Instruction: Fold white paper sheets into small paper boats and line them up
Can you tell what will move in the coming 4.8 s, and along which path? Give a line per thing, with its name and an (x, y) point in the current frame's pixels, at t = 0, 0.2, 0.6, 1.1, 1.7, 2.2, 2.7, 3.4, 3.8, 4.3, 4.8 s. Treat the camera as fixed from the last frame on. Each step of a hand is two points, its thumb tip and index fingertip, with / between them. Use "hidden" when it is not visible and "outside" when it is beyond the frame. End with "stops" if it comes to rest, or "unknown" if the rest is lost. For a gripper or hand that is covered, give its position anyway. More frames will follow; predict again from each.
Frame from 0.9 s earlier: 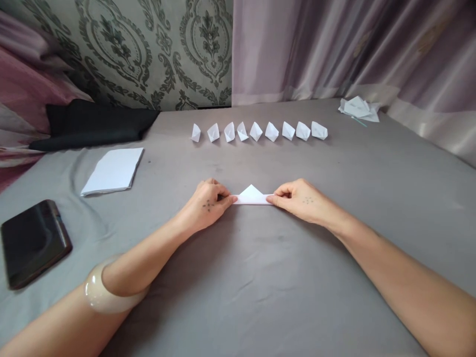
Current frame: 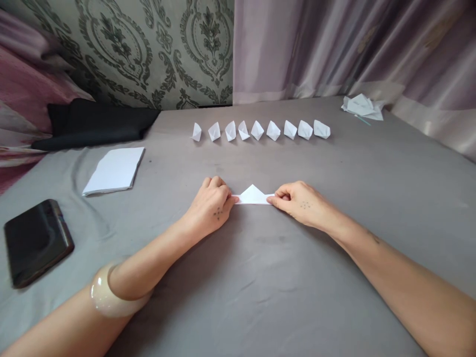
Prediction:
folded white paper: (253, 196) (253, 196) (254, 193) (253, 196) (255, 189) (252, 182) (254, 177) (270, 188) (269, 188) (262, 176) (262, 174)
left hand: (236, 197)/(230, 203) (235, 197)/(233, 196) (245, 210)/(254, 209) (234, 217)/(237, 216) (239, 198)/(236, 202) (249, 197)/(250, 186) (251, 187)/(243, 189) (273, 186)/(269, 187) (261, 173)/(263, 178) (259, 172)/(266, 169) (260, 172)/(266, 171)
right hand: (269, 198)/(278, 209) (271, 198)/(281, 207) (271, 205)/(258, 209) (258, 215)/(259, 204) (283, 174)/(284, 197) (278, 179)/(273, 184) (281, 176)/(274, 183) (275, 182)/(269, 183) (274, 188)/(272, 179) (266, 190)/(264, 164) (265, 188)/(258, 166)

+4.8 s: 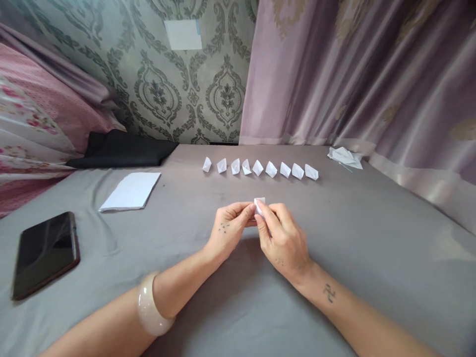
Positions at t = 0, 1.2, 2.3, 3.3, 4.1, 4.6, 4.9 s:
folded white paper: (260, 207) (260, 223) (266, 232) (262, 238) (259, 237) (264, 239) (267, 242)
left hand: (258, 206)/(263, 204) (260, 203)/(263, 205) (262, 210)/(262, 215) (260, 211)/(260, 220) (259, 209)/(253, 216) (265, 210)/(261, 218) (266, 213)/(260, 221)
right hand: (262, 219)/(257, 200) (263, 210)/(258, 214) (265, 209)/(262, 210) (268, 220)/(256, 217) (268, 221)/(254, 216) (263, 216)/(256, 220) (262, 217)/(258, 223)

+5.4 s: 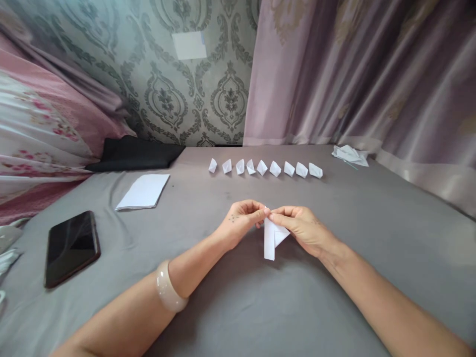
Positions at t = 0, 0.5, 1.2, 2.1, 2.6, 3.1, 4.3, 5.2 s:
folded white paper: (273, 235) (276, 235) (269, 198) (271, 205) (272, 205) (277, 213) (277, 223) (275, 229)
left hand: (274, 210)/(268, 215) (269, 208)/(268, 214) (271, 215)/(271, 223) (265, 202)/(266, 200) (267, 204)/(270, 205) (273, 209)/(276, 206) (271, 207)/(277, 213) (275, 210)/(278, 214)
right hand: (269, 216)/(268, 221) (271, 215)/(271, 221) (290, 192)/(278, 214) (270, 215)/(269, 225) (282, 208)/(274, 208) (281, 207)/(277, 210) (284, 215)/(274, 216) (284, 221)/(272, 221)

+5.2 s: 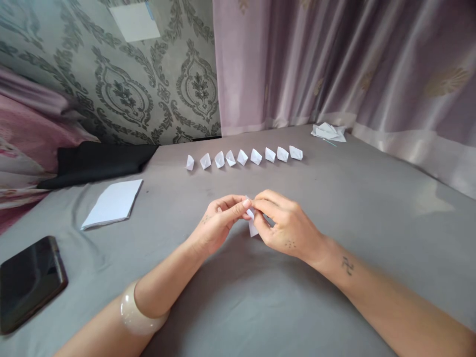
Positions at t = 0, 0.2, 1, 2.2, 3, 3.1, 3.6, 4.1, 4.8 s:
folded white paper: (253, 222) (252, 222) (257, 219) (257, 224) (249, 226) (249, 226) (253, 228) (257, 235) (247, 211)
left hand: (250, 203)/(254, 206) (248, 201)/(254, 203) (252, 204)/(248, 209) (251, 203)/(250, 209) (246, 201)/(248, 207) (246, 201)/(248, 207) (253, 202)/(249, 205) (251, 200)/(242, 218) (245, 208)/(237, 212)
right hand: (261, 212)/(250, 214) (258, 213)/(245, 212) (255, 201)/(252, 209) (253, 200)/(247, 203) (255, 206)/(245, 201) (255, 205)/(245, 202) (251, 203)/(247, 208) (245, 208)/(249, 222) (247, 216)/(238, 207)

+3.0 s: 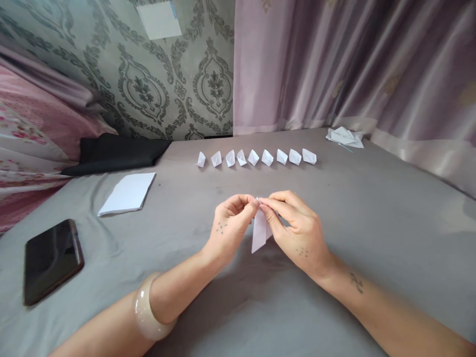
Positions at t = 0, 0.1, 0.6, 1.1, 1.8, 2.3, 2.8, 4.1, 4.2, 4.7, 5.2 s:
folded white paper: (260, 227) (261, 227) (264, 230) (267, 237) (259, 212) (275, 204) (277, 202) (273, 210) (274, 213) stops
left hand: (258, 202)/(259, 207) (259, 201)/(260, 208) (265, 203)/(261, 205) (263, 201)/(253, 218) (255, 209)/(248, 212) (265, 211)/(258, 231) (272, 210)/(275, 214) (271, 214)/(270, 228) (272, 215)/(268, 231) (268, 209)/(271, 215) (270, 212)/(272, 219)
right hand: (267, 208)/(257, 202) (267, 206)/(258, 203) (263, 204)/(258, 209) (257, 209)/(260, 223) (261, 217)/(251, 207) (274, 194)/(272, 195) (280, 190)/(279, 194) (275, 191)/(267, 196) (272, 193)/(266, 198) (276, 193)/(269, 200) (275, 196)/(268, 202)

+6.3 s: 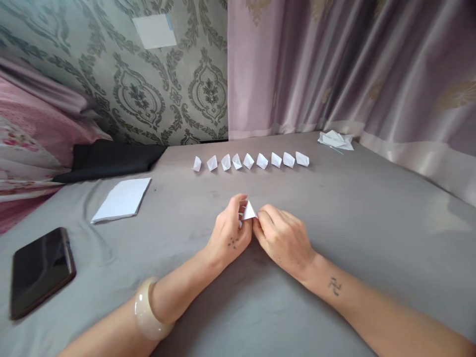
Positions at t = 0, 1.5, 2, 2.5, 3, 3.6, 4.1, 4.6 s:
folded white paper: (249, 211) (259, 220) (260, 230) (252, 219) (257, 216) (254, 209) (248, 210) (238, 207)
left hand: (246, 218)/(249, 199) (260, 218)/(259, 205) (266, 222)/(266, 222) (256, 211)/(258, 212) (255, 208)/(256, 215) (251, 205)/(248, 212) (245, 201)/(239, 212) (238, 198)/(233, 208)
right hand: (260, 217)/(263, 229) (262, 206)/(261, 216) (260, 208)/(258, 216) (258, 211)/(252, 215) (260, 208)/(260, 214) (260, 205)/(255, 207) (242, 213)/(245, 213) (241, 200)/(240, 205)

